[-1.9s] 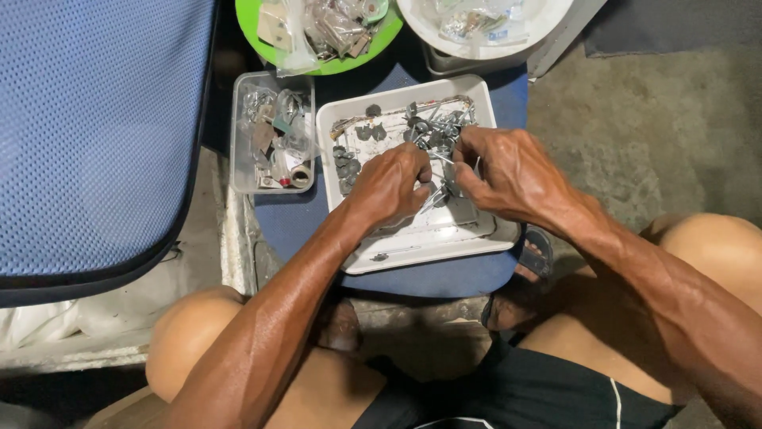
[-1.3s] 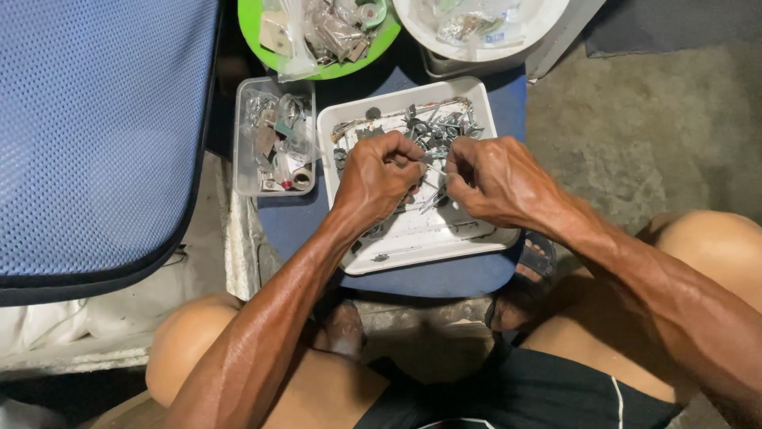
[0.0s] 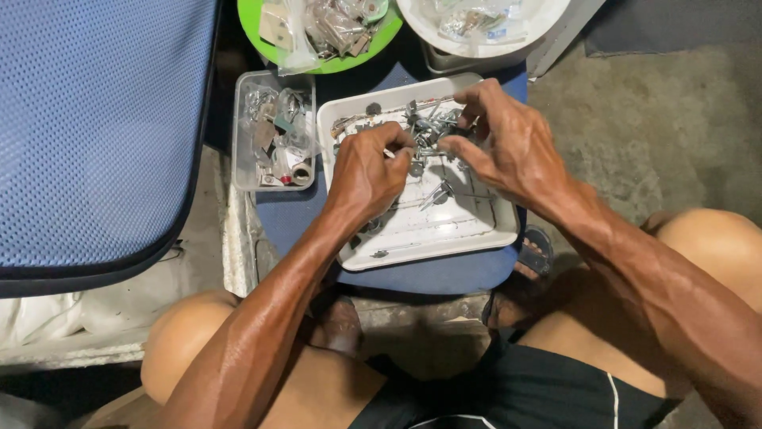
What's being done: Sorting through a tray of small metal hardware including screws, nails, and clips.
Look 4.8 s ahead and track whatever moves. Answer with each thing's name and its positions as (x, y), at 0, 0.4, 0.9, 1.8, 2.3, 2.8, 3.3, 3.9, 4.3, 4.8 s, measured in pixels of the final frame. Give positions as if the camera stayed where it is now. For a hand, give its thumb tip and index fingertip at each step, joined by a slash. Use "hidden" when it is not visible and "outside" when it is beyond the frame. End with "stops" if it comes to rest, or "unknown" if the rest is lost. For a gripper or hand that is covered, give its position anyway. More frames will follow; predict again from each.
silver roofing nail: (436, 197) (436, 197) (436, 197) (431, 149) (425, 155) hidden hidden hidden hidden hidden
left hand: (406, 157)/(419, 151) (424, 171)/(410, 170) (410, 152)/(416, 153) (421, 151)/(429, 145) (420, 153)/(430, 144) (372, 231)/(365, 229) (392, 170)/(400, 161) (439, 204)/(437, 194) (413, 154)/(419, 153) (426, 163)/(431, 158)
right hand: (453, 146)/(464, 119) (491, 205)/(492, 194) (464, 182)/(469, 173) (446, 159)/(445, 147) (437, 153)/(449, 150) (451, 204)/(433, 192) (460, 181)/(463, 160) (457, 173)/(456, 151) (451, 163)/(452, 160) (441, 166)/(446, 162)

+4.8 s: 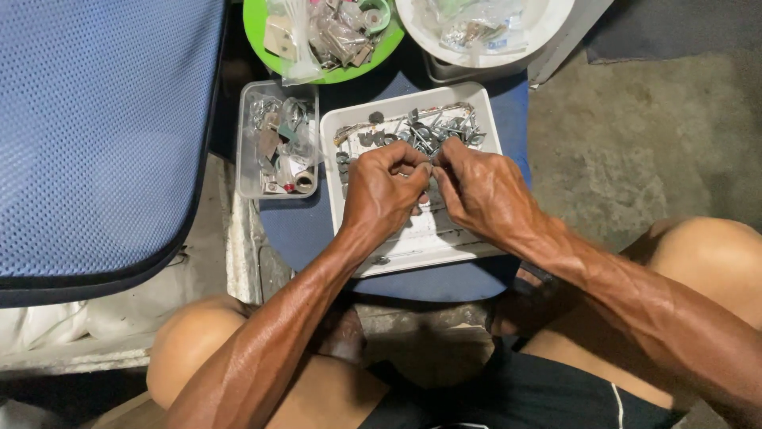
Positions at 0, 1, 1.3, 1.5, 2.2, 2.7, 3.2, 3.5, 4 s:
silver roofing nail: hidden hidden hidden hidden (421, 189) (416, 192) (418, 172) (427, 165) hidden
left hand: (426, 170)/(431, 165) (356, 177)/(365, 178) (350, 184)/(355, 185) (351, 185)/(358, 191) (366, 182)/(375, 187) (379, 168)/(388, 161) (406, 167)/(418, 161) (413, 169)/(431, 160) (370, 186)/(366, 199)
right hand: (441, 173)/(446, 168) (433, 174)/(431, 171) (434, 184)/(426, 178) (432, 186)/(426, 178) (430, 191)/(422, 188) (428, 192)/(421, 191) (427, 173)/(409, 158) (440, 163)/(437, 161) (490, 134)/(481, 148)

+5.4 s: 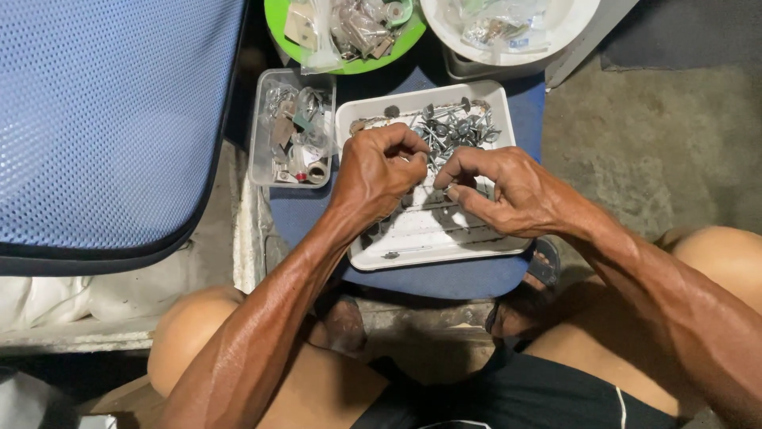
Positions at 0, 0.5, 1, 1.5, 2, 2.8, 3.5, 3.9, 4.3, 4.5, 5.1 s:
silver roofing nail: (443, 189) (447, 158) hidden hidden hidden hidden hidden hidden hidden hidden hidden
silver roofing nail: hidden hidden hidden hidden hidden (453, 135) (458, 138) (457, 155) hidden hidden hidden
left hand: (420, 163)/(429, 159) (430, 165)/(439, 158) (381, 141)/(393, 136) (381, 158)/(391, 145) (405, 161)/(417, 156) (431, 145)/(438, 143) (455, 137)/(446, 117) (425, 150)/(415, 138) (420, 161)/(422, 157) (423, 160)/(427, 154) (440, 170)/(446, 175)
right hand: (454, 189)/(444, 188) (460, 157)/(455, 154) (456, 173)/(456, 164) (445, 224)/(435, 218) (468, 152)/(461, 130) (464, 150)/(459, 128) (464, 139)/(465, 136) (480, 155)/(480, 159) (474, 185)/(467, 169) (465, 179)/(464, 170) (471, 160)/(463, 150)

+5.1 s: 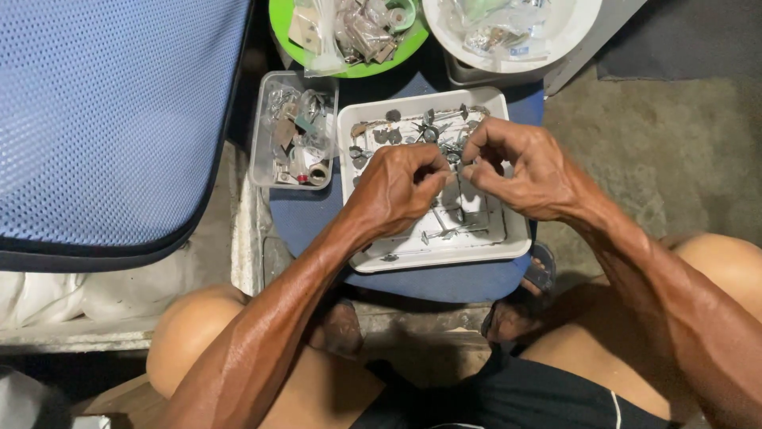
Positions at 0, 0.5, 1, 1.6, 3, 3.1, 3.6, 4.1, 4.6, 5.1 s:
silver roofing nail: (460, 172) (444, 173) (459, 164) (470, 158) hidden hidden hidden hidden hidden hidden
silver roofing nail: hidden hidden hidden hidden (459, 150) (464, 151) (455, 165) (460, 152) hidden hidden
left hand: (441, 175)/(447, 180) (439, 182)/(435, 183) (462, 167)/(448, 158) (462, 178)/(450, 173) (439, 160)/(443, 159) (438, 160)/(443, 161) (442, 178)/(444, 179) (437, 162)/(440, 155) (414, 156)/(416, 148) (419, 165)/(421, 152)
right hand: (472, 166)/(464, 156) (454, 182)/(452, 180) (465, 162)/(463, 155) (480, 160)/(475, 155) (477, 156)/(473, 129) (481, 152)/(476, 133) (458, 174)/(459, 160) (479, 148)/(482, 144) (462, 174)/(460, 160) (451, 167)/(453, 153)

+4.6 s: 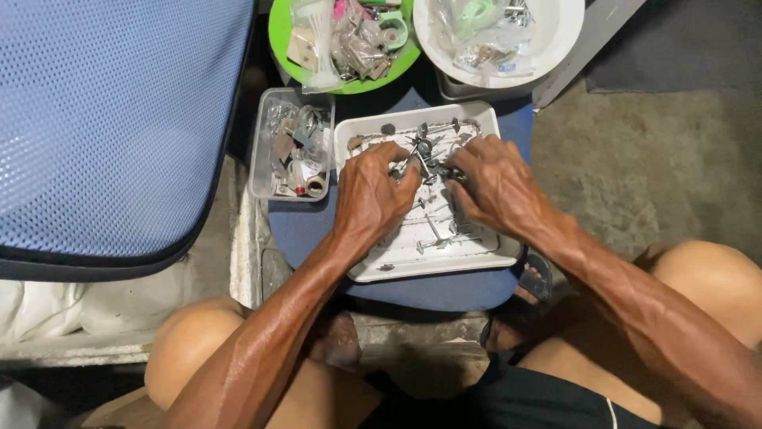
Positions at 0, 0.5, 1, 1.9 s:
silver roofing nail: hidden (436, 167) (449, 162) (464, 149)
left hand: (408, 166)/(410, 159) (413, 175)/(415, 163) (426, 172)/(439, 167) (446, 167)/(427, 182)
right hand: (456, 184)/(454, 171) (444, 177)/(447, 164) (462, 159)/(456, 145) (484, 145)/(481, 149)

